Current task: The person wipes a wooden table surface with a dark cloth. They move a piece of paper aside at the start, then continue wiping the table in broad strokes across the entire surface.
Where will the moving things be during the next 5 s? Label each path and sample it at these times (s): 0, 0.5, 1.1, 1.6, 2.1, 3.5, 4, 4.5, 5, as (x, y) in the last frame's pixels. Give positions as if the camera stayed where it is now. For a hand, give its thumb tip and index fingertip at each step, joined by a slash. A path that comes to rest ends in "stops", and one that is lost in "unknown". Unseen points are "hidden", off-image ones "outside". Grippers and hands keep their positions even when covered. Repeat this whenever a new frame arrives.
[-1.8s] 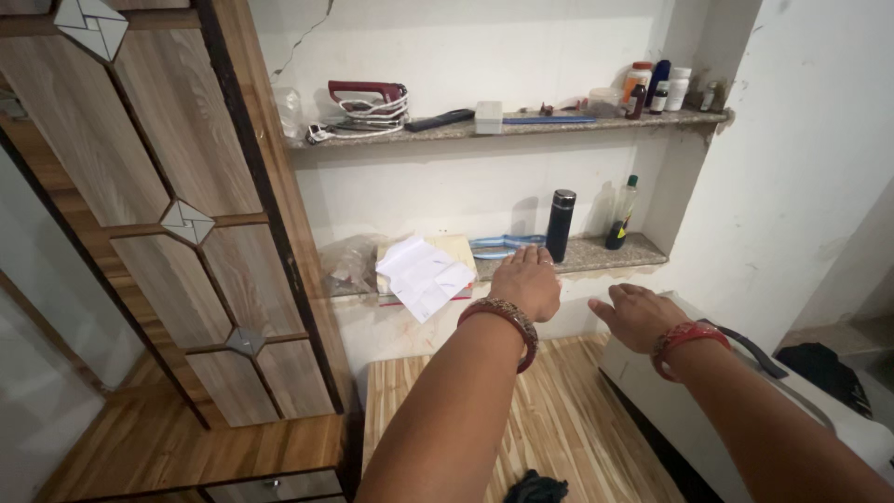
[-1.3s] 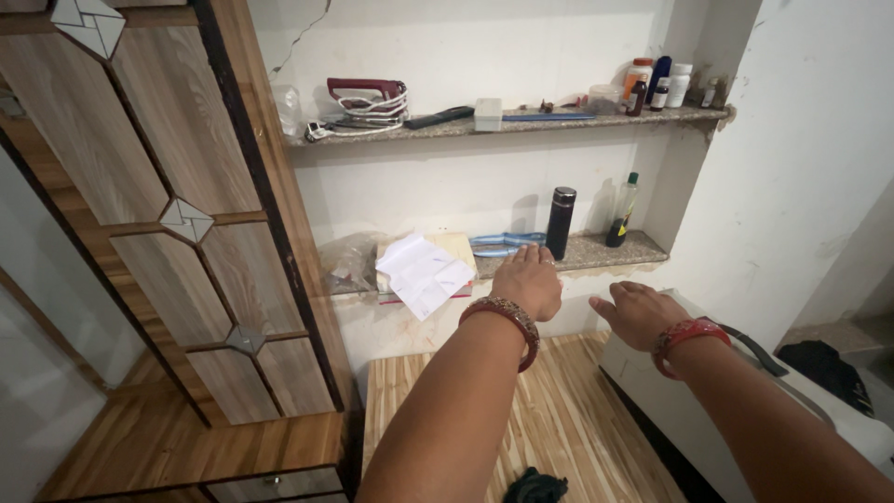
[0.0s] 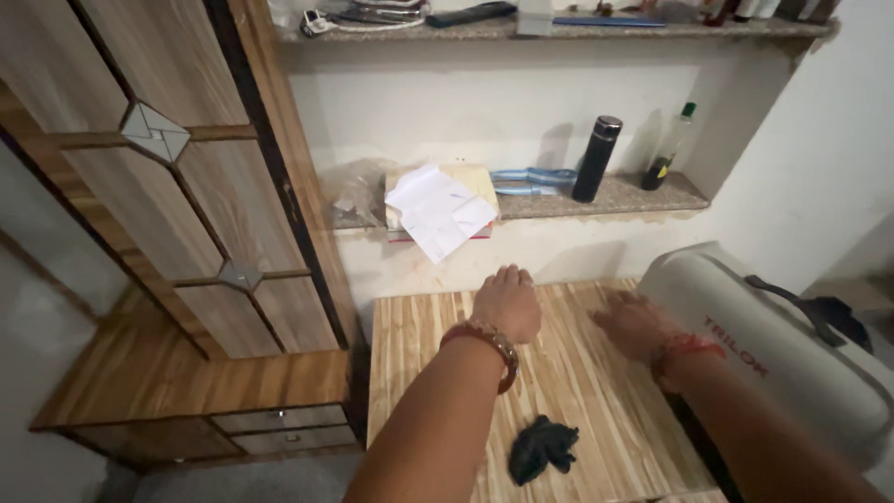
dark green cloth: (541, 449) (541, 449) (541, 449) (541, 449) (557, 432) (484, 340) (485, 325) (454, 313) (458, 303)
left hand: (530, 305)/(520, 272) (508, 313)/(502, 278) (487, 325)/(481, 300) (468, 357)/(457, 340) (446, 394)/(433, 378) (421, 352)/(406, 336) (417, 340)/(399, 324) (407, 335)/(392, 323) (401, 332)/(384, 323)
right hand: (604, 326)/(595, 315) (579, 324)/(575, 316) (556, 347)/(564, 332) (548, 397)/(557, 381) (560, 464)/(552, 439) (490, 344)/(489, 327) (477, 348)/(477, 331) (455, 330)/(450, 315) (462, 294)/(472, 296)

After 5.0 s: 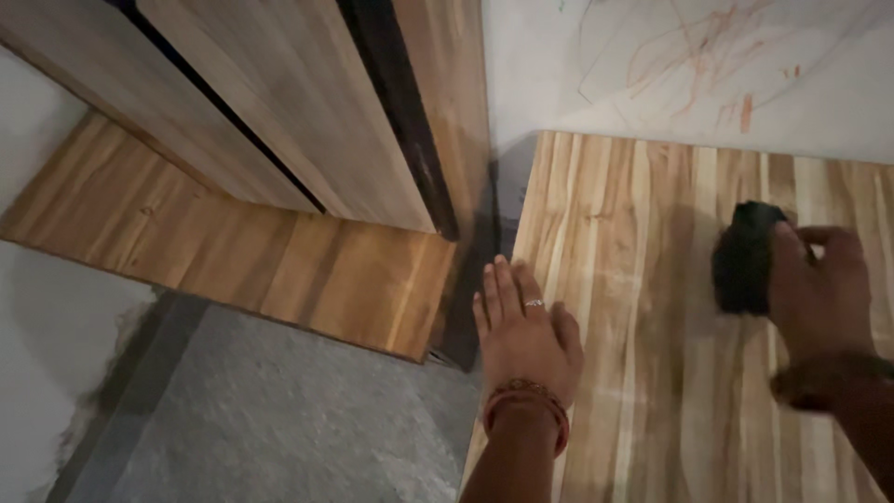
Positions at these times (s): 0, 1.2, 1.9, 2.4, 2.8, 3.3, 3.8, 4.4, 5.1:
dark green cloth: (749, 257) (553, 219) (514, 172) (530, 148) (517, 154) (571, 135) (630, 140) (616, 147) (557, 191)
left hand: (557, 305)/(514, 263) (560, 305)/(489, 258) (552, 307)/(490, 256) (554, 303)/(490, 257) (561, 309)/(515, 249) stops
right hand: (780, 235)/(801, 241) (584, 262)/(562, 240) (544, 213)/(506, 178) (563, 179)/(529, 142) (532, 194)/(515, 153) (563, 191)/(564, 171) (615, 184)/(635, 152) (605, 172)/(615, 162) (579, 225)/(561, 193)

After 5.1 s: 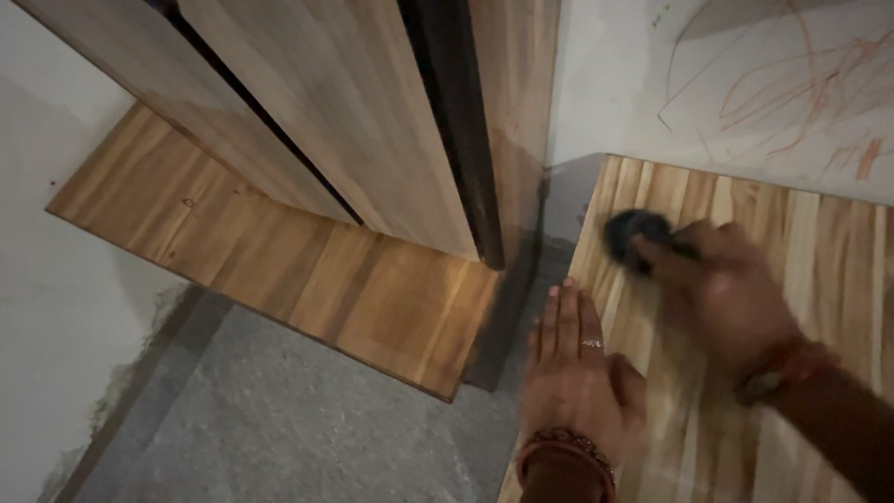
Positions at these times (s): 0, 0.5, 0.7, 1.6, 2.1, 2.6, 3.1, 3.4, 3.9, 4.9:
dark green cloth: (637, 239) (602, 265) (682, 208) (660, 243) (653, 269) (735, 234) (785, 197) (804, 197) (779, 216) (768, 220)
creased white sheet of paper: hidden hidden hidden hidden hidden (656, 170) (656, 170) (656, 170) (647, 219) (503, 481)
left hand: (616, 362)/(573, 293) (623, 361)/(562, 281) (624, 359)/(563, 283) (617, 357)/(566, 287) (618, 357)/(567, 286) (617, 358)/(563, 286) (617, 343)/(564, 285) (616, 348)/(575, 276) (641, 362)/(572, 269) (624, 384)/(577, 363)
right hand: (660, 285)/(643, 244) (630, 317)/(618, 267) (673, 249)/(666, 209) (670, 301)/(673, 242) (674, 329)/(656, 272) (676, 310)/(682, 276) (746, 241)/(762, 214) (773, 242)/(789, 216) (764, 249)/(755, 224) (783, 256)/(768, 229)

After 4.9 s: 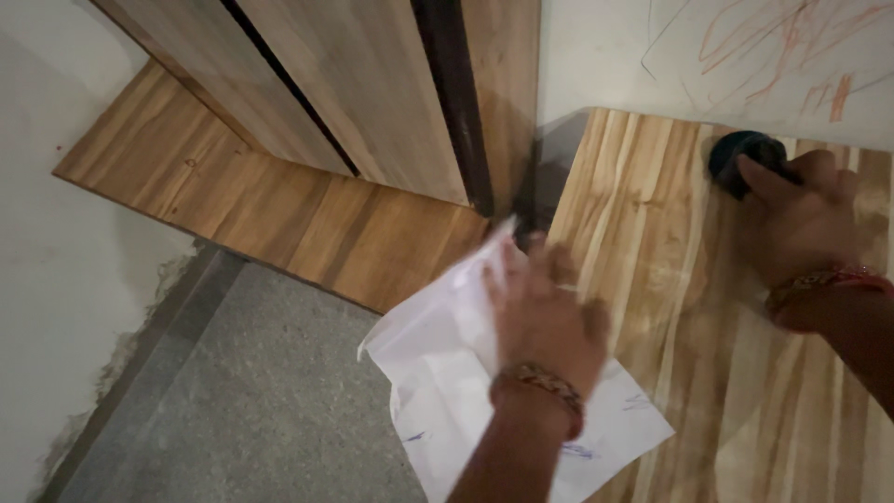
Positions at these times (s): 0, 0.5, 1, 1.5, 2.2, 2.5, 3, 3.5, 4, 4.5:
dark green cloth: (746, 162) (759, 150) (749, 145) (748, 162) (669, 165) (638, 155) (570, 181) (612, 144) (728, 144) (820, 174)
creased white sheet of paper: (482, 388) (412, 392) (330, 396) (327, 467) hidden hidden hidden hidden hidden hidden
left hand: (599, 306)/(558, 294) (508, 285)/(469, 307) (464, 345)/(469, 307) (566, 297)/(528, 254) (567, 295)/(538, 251) (565, 288)/(531, 250) (571, 296)/(529, 247) (566, 297)/(528, 255) (565, 290)/(530, 249) (564, 287)/(534, 246)
right hand: (759, 196)/(746, 171) (760, 197)/(750, 173) (752, 204)/(746, 174) (750, 239)/(745, 202) (664, 226)/(649, 186) (657, 192)/(646, 156) (602, 221)/(578, 191) (627, 173)/(620, 158) (723, 182)/(718, 159) (788, 212)/(784, 180)

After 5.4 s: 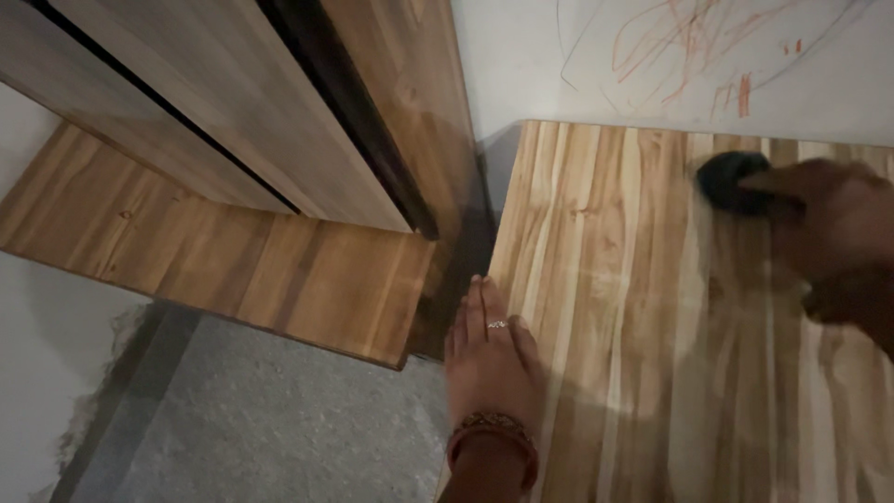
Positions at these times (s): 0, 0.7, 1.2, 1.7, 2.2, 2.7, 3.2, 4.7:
dark green cloth: (735, 183) (690, 247) (674, 267) (653, 269) (639, 260) (622, 244) (601, 246) (536, 255)
left hand: (513, 319)/(482, 280) (519, 325)/(485, 285) (518, 325)/(484, 285) (517, 322)/(485, 283) (515, 321)/(483, 282) (513, 322)/(481, 282) (511, 320)/(481, 281) (501, 354)/(464, 302)
right hand: (764, 269)/(751, 201) (734, 261)/(720, 239) (725, 294)/(699, 273) (698, 290)/(682, 277) (682, 280)/(673, 275) (645, 283)/(641, 257) (616, 286)/(610, 236) (565, 282)/(536, 240)

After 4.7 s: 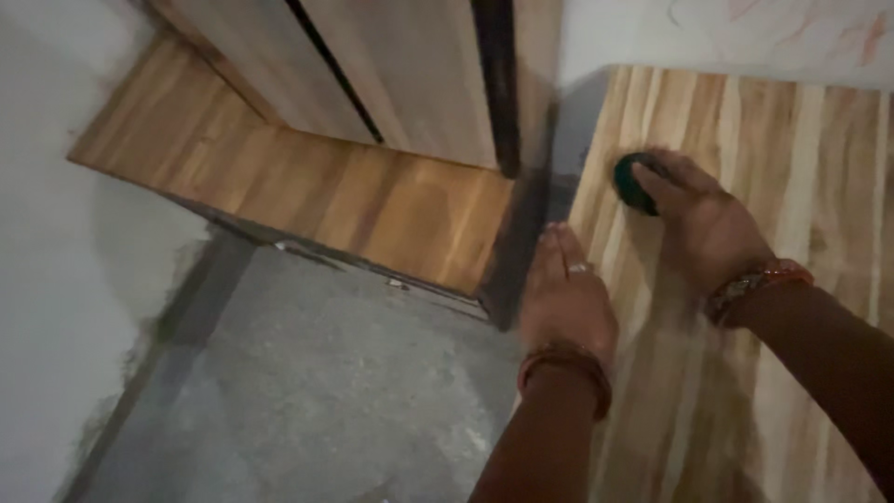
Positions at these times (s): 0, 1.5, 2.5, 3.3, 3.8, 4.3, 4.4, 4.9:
dark green cloth: (638, 182) (589, 217) (586, 90) (621, 92) (643, 92) (606, 232) (598, 249) (606, 257)
left hand: (589, 281)/(554, 227) (573, 348)/(542, 303) (574, 355)/(537, 308) (572, 346)/(539, 310) (569, 350)/(534, 306) (577, 355)/(540, 306) (578, 357)/(540, 307) (572, 351)/(540, 311)
right hand: (668, 210)/(641, 166) (535, 283)/(561, 280) (588, 127)/(577, 109) (557, 167)/(566, 160) (568, 152)/(586, 155) (536, 284)/(532, 270) (553, 289)/(541, 271) (614, 292)/(620, 223)

